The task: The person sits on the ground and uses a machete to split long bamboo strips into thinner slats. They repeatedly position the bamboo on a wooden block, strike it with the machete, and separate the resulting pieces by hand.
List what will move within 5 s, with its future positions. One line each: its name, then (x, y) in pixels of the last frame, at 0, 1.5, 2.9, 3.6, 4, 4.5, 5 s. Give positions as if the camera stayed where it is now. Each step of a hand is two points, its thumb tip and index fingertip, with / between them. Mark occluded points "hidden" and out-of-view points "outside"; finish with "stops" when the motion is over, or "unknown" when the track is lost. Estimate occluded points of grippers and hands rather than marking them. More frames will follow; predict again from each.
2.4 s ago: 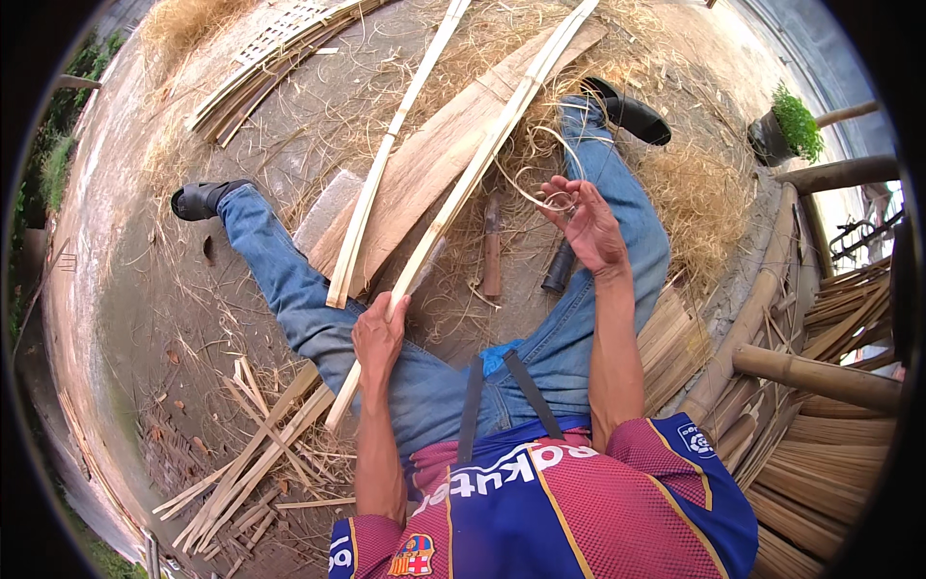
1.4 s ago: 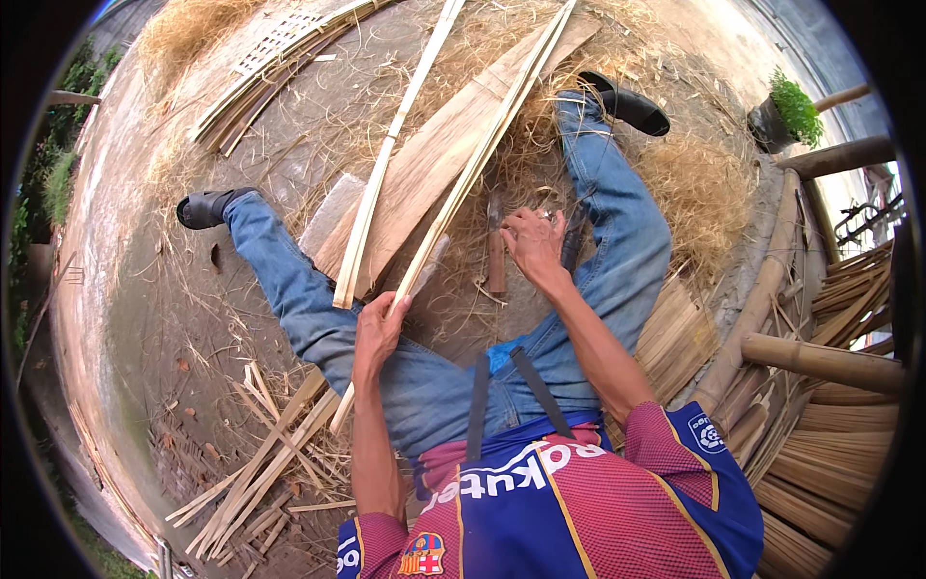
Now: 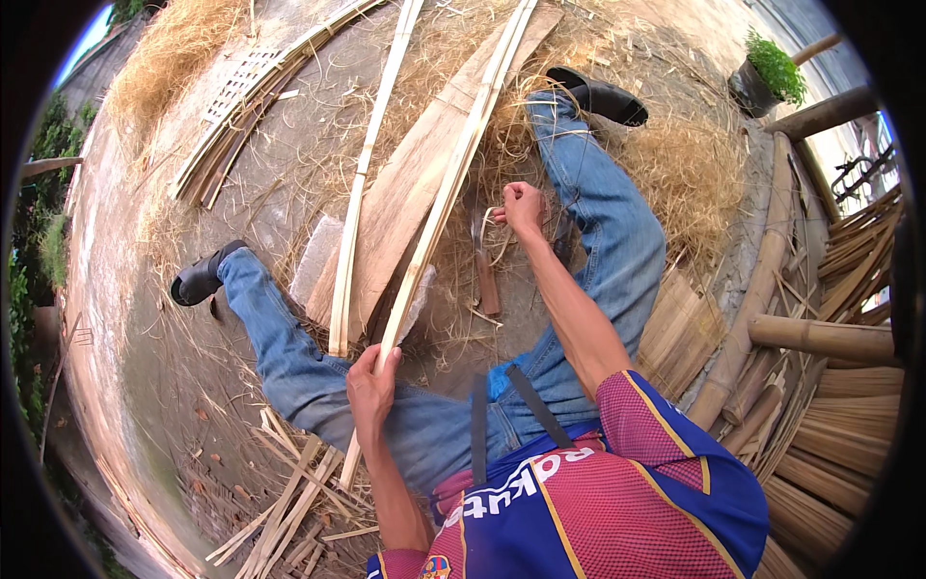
bundle of long pale bamboo slats: (437, 220) (437, 223) (426, 259) stops
thin flexible bamboo tying strip: (486, 226) (421, 380) (406, 256) (387, 323) (375, 328) (394, 350) (396, 350)
left hand: (395, 350)/(389, 352) (364, 339)/(384, 331) (362, 335)/(394, 332) (369, 328)/(394, 326) (384, 331)/(397, 331) (371, 330)/(393, 323) (375, 329)/(393, 317)
right hand: (505, 185)/(505, 186) (457, 377)/(445, 373) (411, 189)/(413, 178) (388, 344)/(388, 329) (380, 323)/(379, 319) (399, 362)/(393, 350) (402, 357)/(398, 345)

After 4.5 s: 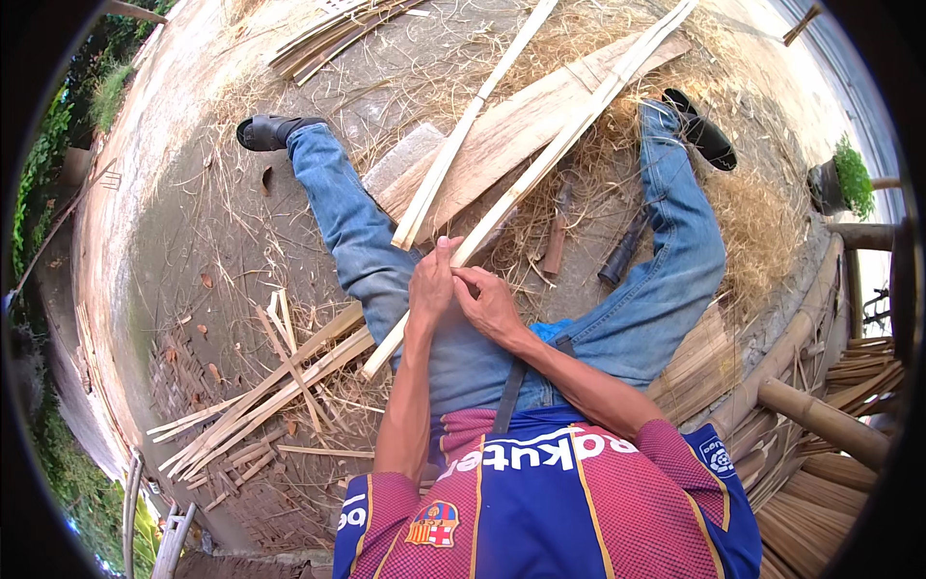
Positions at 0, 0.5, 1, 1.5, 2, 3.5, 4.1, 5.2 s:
bundle of long pale bamboo slats: (521, 188) (521, 190) (517, 189) (524, 201) (533, 205) stops
thin flexible bamboo tying strip: (453, 268) (455, 268) (481, 250) (480, 281) (490, 272) (485, 281) (483, 261) (477, 266)
left hand: (440, 238)/(457, 245) (447, 238)/(461, 238) (468, 247)/(460, 252) (477, 270)/(472, 259) (488, 280)/(476, 253) (459, 258)/(463, 259) (478, 266)/(479, 261) (469, 288)/(463, 267)
right hand: (455, 280)/(452, 268) (459, 277)/(458, 264) (500, 249)/(496, 253) (488, 290)/(487, 289) (513, 283)/(510, 280) (504, 290)/(508, 298) (496, 274)/(480, 264) (476, 248)/(488, 245)

